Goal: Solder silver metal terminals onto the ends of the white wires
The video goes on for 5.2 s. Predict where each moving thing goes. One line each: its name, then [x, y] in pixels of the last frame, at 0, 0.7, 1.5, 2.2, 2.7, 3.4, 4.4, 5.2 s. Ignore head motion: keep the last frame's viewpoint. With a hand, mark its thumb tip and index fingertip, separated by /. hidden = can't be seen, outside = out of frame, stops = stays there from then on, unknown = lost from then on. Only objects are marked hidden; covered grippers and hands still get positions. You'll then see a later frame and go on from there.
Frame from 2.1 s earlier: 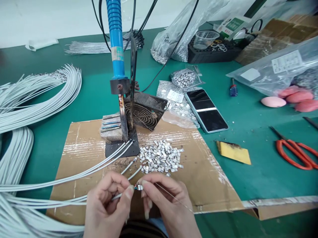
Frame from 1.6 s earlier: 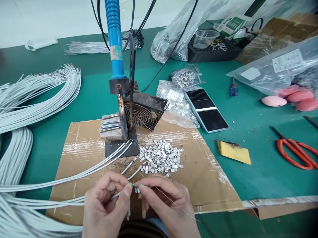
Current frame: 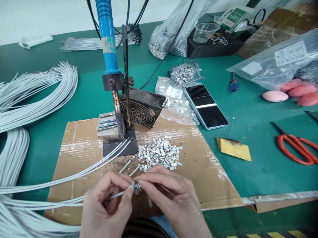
white wire: [116, 195] [114, 178] [110, 164] [109, 161] [107, 156] stops
thin silver solder wire: [180, 200] [154, 176] [154, 174] [155, 171] [155, 165] stops
small silver terminal: [137, 187] [132, 168] [127, 152] [126, 148] [124, 146] stops
left hand: [138, 187]/[130, 194] [130, 169]/[126, 175] [122, 154]/[121, 162] [122, 151]/[121, 157] [118, 146]/[118, 151] stops
right hand: [138, 182]/[134, 183] [156, 165]/[155, 181] [140, 157]/[140, 169] [139, 153]/[140, 165] [137, 148]/[139, 159] [137, 147]/[139, 158] [136, 147]/[138, 158] [135, 147]/[137, 159]

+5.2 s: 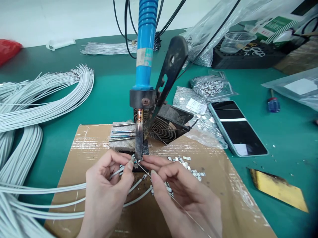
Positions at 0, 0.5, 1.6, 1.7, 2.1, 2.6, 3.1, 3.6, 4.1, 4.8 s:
thin silver solder wire: [179, 204] [180, 205] [183, 208] [183, 208] [183, 208] [183, 209] [183, 211] [183, 210] [182, 209] [184, 212]

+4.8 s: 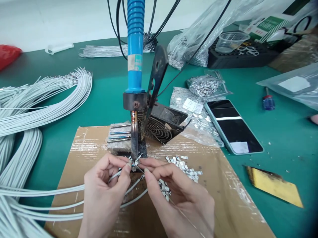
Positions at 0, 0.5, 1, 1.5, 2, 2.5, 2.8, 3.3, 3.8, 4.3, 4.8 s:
white wire: [115, 176] [115, 176] [115, 176] [116, 176] [117, 180] [113, 193] [111, 202] [108, 175] [113, 175] [114, 178] [113, 187]
thin silver solder wire: [178, 209] [178, 208] [178, 207] [178, 208] [177, 207] outside outside [179, 201] outside outside [228, 229]
yellow cleaning sponge: [275, 186] [275, 186] [275, 186] [275, 186] [275, 186] [272, 185] [274, 188] [125, 179] [126, 176] [172, 176] [283, 177]
small silver terminal: [134, 167] [135, 167] [135, 167] [134, 167] [135, 168] [128, 182] [122, 192] [117, 159] [125, 161] [121, 180] [133, 175]
left hand: [131, 165]/[129, 170] [132, 165]/[130, 170] [127, 163]/[128, 170] [128, 164]/[128, 172] [131, 169]/[130, 176] unknown
right hand: [147, 170]/[148, 186] [147, 169]/[148, 183] [146, 170]/[148, 184] [145, 169]/[148, 184] [147, 170]/[149, 186] [285, 181]/[293, 195] [278, 186]/[297, 189] [141, 166]/[145, 169] [145, 174]/[138, 178] [184, 174]/[193, 173] unknown

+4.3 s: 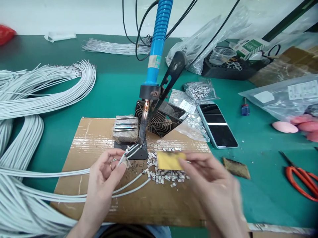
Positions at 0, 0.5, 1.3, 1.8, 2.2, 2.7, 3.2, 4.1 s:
white wire: [121, 161] [121, 168] [125, 163] [124, 160] stops
thin silver solder wire: [234, 202] [211, 194] [179, 183] [176, 176] [176, 177] stops
yellow cleaning sponge: [170, 161] [255, 165] stops
small silver terminal: [127, 162] [138, 158] [142, 153] [140, 150] stops
left hand: [126, 157]/[125, 154] [134, 161]/[134, 169] [138, 154]/[137, 158] [136, 149]/[136, 153] [134, 150]/[136, 153] stops

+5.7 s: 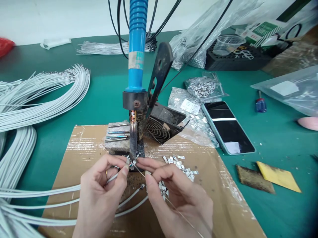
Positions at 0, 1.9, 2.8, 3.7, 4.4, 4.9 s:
white wire: [112, 178] hidden outside hidden hidden hidden
white wire: hidden hidden hidden outside [113, 235] [117, 231]
thin silver solder wire: [174, 207] outside [252, 222] outside outside outside
small silver terminal: [132, 166] [138, 218] outside hidden hidden hidden
small silver terminal: hidden hidden hidden [173, 199] [139, 218] [142, 234]
right hand: [148, 172]/[148, 188] [142, 201]/[146, 229] [270, 203]/[233, 216] [176, 199]/[178, 202] [141, 220]/[134, 221] [139, 228]/[134, 227]

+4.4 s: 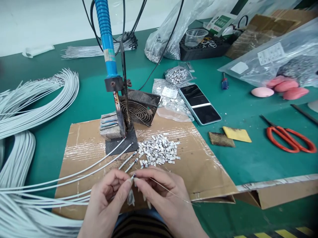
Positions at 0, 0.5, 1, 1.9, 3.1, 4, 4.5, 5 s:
white wire: [115, 190] [119, 191] [119, 196] [122, 193] [114, 190] [108, 188] [117, 190] hidden
thin silver solder wire: [166, 189] [168, 187] [171, 193] [181, 207] [184, 182] [185, 187] [161, 184] [160, 196]
small silver terminal: [134, 177] [138, 189] [138, 186] [137, 179] [132, 177] [129, 180] [133, 177] [132, 179]
left hand: [137, 176]/[133, 188] [136, 184]/[128, 196] [141, 179]/[130, 196] [132, 182]/[134, 184] [137, 175]/[129, 179] [133, 172]/[126, 185] [131, 174]/[130, 182] unknown
right hand: [135, 179]/[130, 179] [134, 183]/[133, 189] [134, 180]/[134, 190] [144, 178]/[134, 185] [146, 165]/[142, 169] [153, 174]/[139, 171] [132, 176]/[128, 178] [133, 178]/[127, 182]

